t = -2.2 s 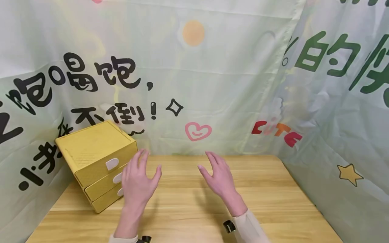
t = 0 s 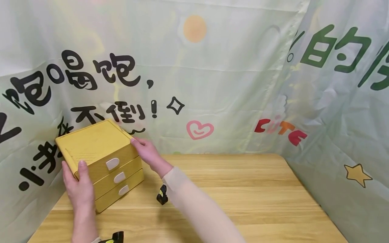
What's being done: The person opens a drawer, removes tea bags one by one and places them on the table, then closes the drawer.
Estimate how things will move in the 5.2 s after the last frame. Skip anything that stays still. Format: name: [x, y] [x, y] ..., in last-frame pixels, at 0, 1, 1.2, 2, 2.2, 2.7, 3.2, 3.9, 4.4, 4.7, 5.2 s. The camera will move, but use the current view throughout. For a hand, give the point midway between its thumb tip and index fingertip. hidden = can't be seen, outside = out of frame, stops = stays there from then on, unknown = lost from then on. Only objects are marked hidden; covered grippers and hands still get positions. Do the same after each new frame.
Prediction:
yellow three-drawer organizer: [103, 163] [114, 161] [121, 162] [155, 160] [165, 159] [184, 156] [194, 153] stops
yellow drawer with white handle: [111, 165] [119, 165] [126, 165] [157, 165] [167, 165] [185, 161] [194, 158] stops
left hand: [71, 162] [82, 158] [89, 157] [127, 150] [138, 149] [160, 144] [172, 140] [173, 138] [171, 139] [171, 140] [171, 144]
right hand: [133, 138] [144, 140] [150, 141] [184, 147] [193, 149] [212, 149] [221, 148] [223, 146] [224, 145] [224, 148] [219, 155]

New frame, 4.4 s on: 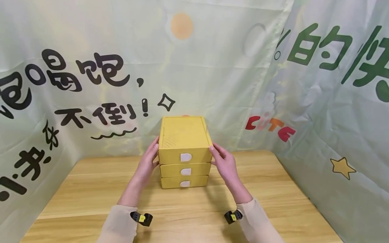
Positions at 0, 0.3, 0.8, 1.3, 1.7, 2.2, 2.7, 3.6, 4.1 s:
right hand: [215, 145] [214, 148] [209, 155] [194, 160] [185, 163] [184, 162] [186, 159] [187, 163] [188, 168]

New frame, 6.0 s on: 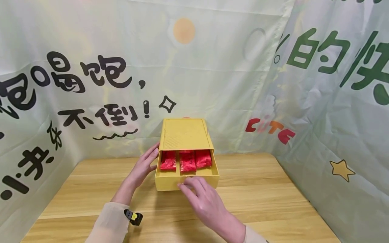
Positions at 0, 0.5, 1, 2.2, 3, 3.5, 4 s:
right hand: [186, 187] [186, 190] [186, 190] [193, 166] [193, 167] [189, 166] [186, 167]

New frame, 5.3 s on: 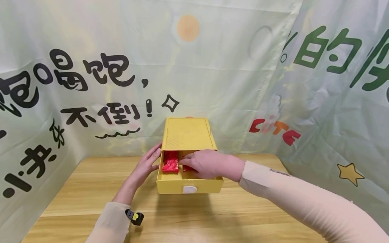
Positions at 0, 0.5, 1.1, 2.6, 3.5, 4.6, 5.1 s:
red tea bag: [189, 165] [188, 164] [190, 164] [201, 158] [220, 154] [229, 159] [229, 164]
right hand: [186, 170] [189, 167] [192, 166] [210, 161] [226, 158] [235, 163] [234, 164]

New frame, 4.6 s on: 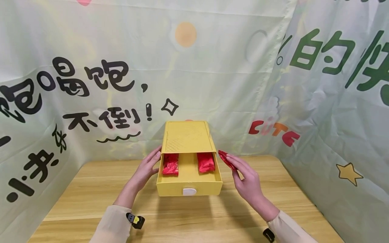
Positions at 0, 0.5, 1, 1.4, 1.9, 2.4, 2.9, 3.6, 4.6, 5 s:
red tea bag: [227, 160] [228, 165] [224, 167] [223, 167] [221, 164] stops
right hand: [234, 164] [233, 166] [229, 168] [228, 169] [224, 167] [222, 167] [220, 166] [222, 165] [226, 158] [228, 156]

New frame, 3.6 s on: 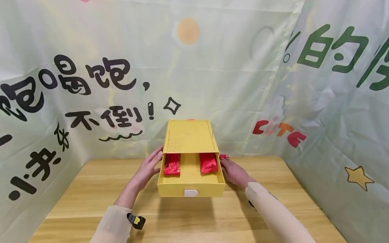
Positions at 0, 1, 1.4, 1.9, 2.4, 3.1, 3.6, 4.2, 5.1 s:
right hand: [225, 165] [229, 158] [231, 157] [228, 158] [215, 163] [205, 167] stops

